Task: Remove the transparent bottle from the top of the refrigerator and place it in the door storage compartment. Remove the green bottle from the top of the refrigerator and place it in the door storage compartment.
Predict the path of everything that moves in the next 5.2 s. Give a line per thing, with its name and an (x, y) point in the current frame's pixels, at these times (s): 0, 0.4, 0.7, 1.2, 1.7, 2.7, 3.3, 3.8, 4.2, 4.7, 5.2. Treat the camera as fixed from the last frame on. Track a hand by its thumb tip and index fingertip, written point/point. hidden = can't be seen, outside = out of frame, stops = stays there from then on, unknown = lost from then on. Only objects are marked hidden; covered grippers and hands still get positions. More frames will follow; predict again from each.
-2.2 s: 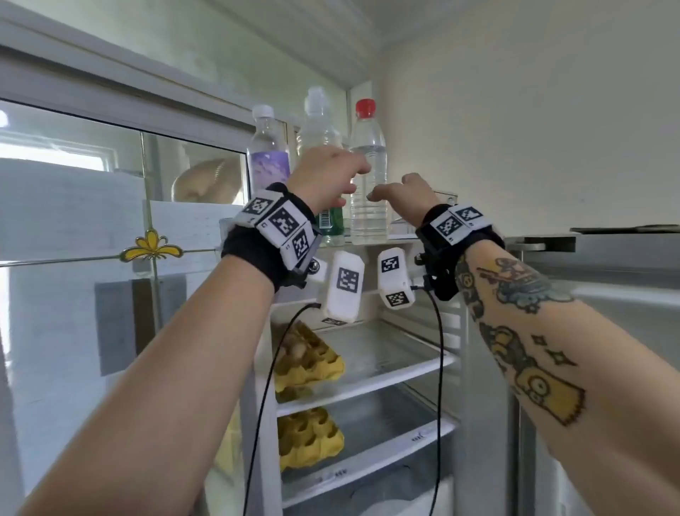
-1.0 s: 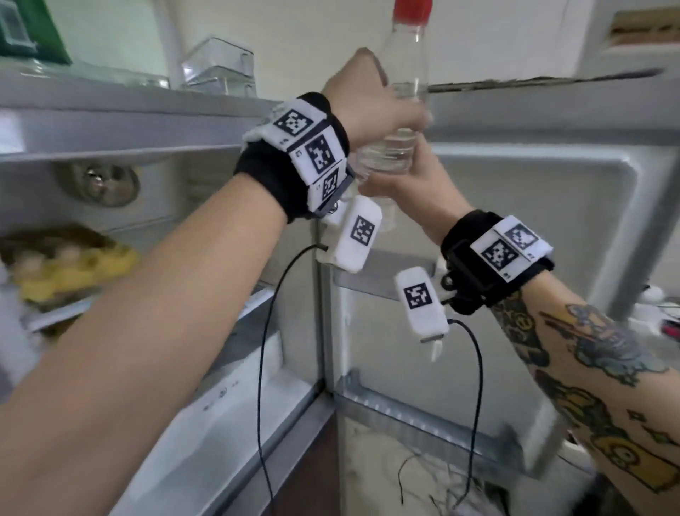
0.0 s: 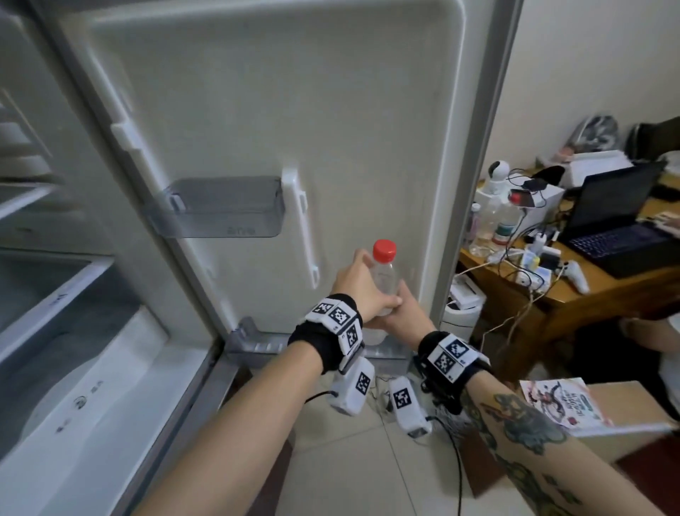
clear bottle with red cap: (379, 289) (390, 310) (388, 319) (398, 328) (390, 328) stops
green-label bottle: hidden hidden hidden hidden hidden hidden hidden hidden hidden outside (290, 219)
left hand: (406, 301)/(375, 270) (410, 320)/(384, 294) (407, 324)/(383, 301) (413, 338)/(390, 313) (384, 332)/(364, 308) unknown
right hand: (357, 325)/(380, 293) (389, 334)/(394, 309) (397, 337)/(397, 312) (405, 346)/(410, 330) (386, 347)/(395, 352) unknown

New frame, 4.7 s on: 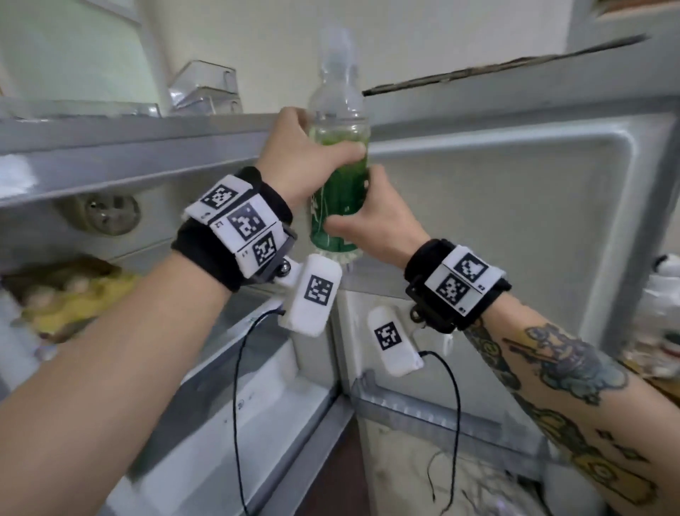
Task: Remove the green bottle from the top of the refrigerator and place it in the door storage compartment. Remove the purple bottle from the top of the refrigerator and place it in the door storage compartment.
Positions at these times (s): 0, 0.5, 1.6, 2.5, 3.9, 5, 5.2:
green-label bottle: (339, 151) (462, 293) (490, 388) (491, 402) hidden hidden hidden
left hand: (364, 142)/(317, 116) (496, 297)/(450, 250) (506, 404)/(489, 371) (499, 422)/(466, 376) outside outside outside
right hand: (323, 223)/(348, 182) (444, 350)/(454, 302) (496, 417)/(501, 428) (499, 453)/(507, 468) outside/(13, 34) outside outside

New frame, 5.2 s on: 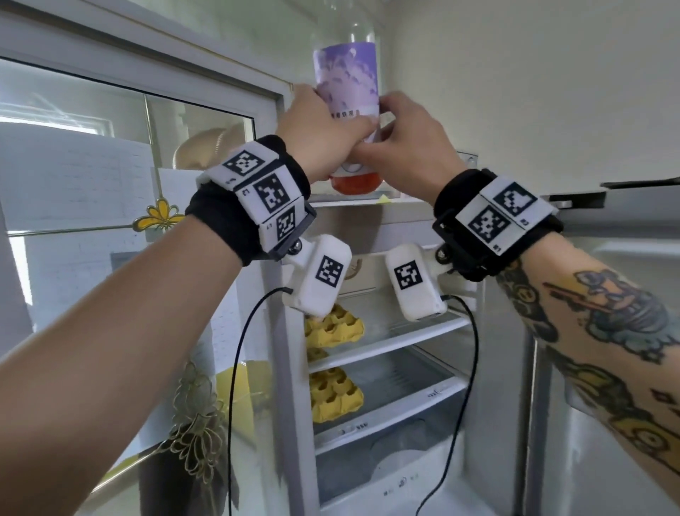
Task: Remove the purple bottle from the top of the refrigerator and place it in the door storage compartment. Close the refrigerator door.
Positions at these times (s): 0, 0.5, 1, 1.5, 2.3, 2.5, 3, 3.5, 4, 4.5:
purple-label bottle: (348, 90) (545, 210) outside outside outside outside outside outside stops
refrigerator door: (611, 383) (611, 383) (611, 383) (611, 383) (611, 383) (611, 383) (611, 383) (611, 383) outside outside
left hand: (376, 114)/(328, 100) (578, 243)/(503, 204) outside/(664, 376) outside outside outside outside outside unknown
right hand: (344, 143)/(363, 112) (531, 271)/(547, 229) outside outside outside outside outside outside outside outside

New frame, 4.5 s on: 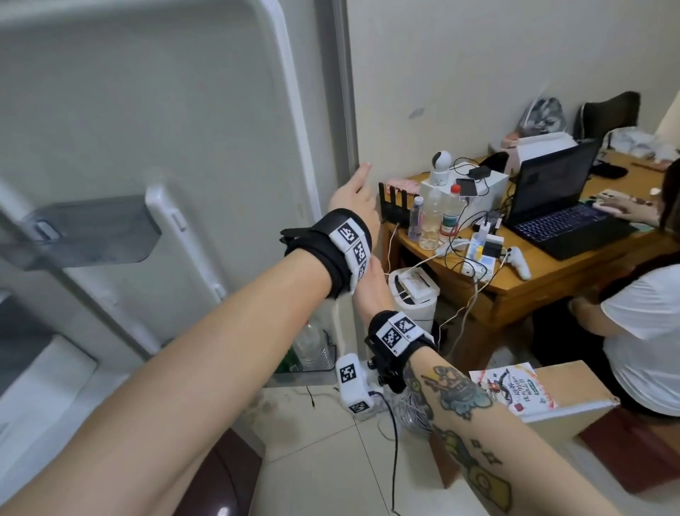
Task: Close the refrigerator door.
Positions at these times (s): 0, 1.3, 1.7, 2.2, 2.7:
refrigerator door: (197, 181) outside outside outside outside
left hand: (375, 236)/(371, 207) outside outside outside outside
right hand: (359, 253)/(361, 250) outside outside outside outside

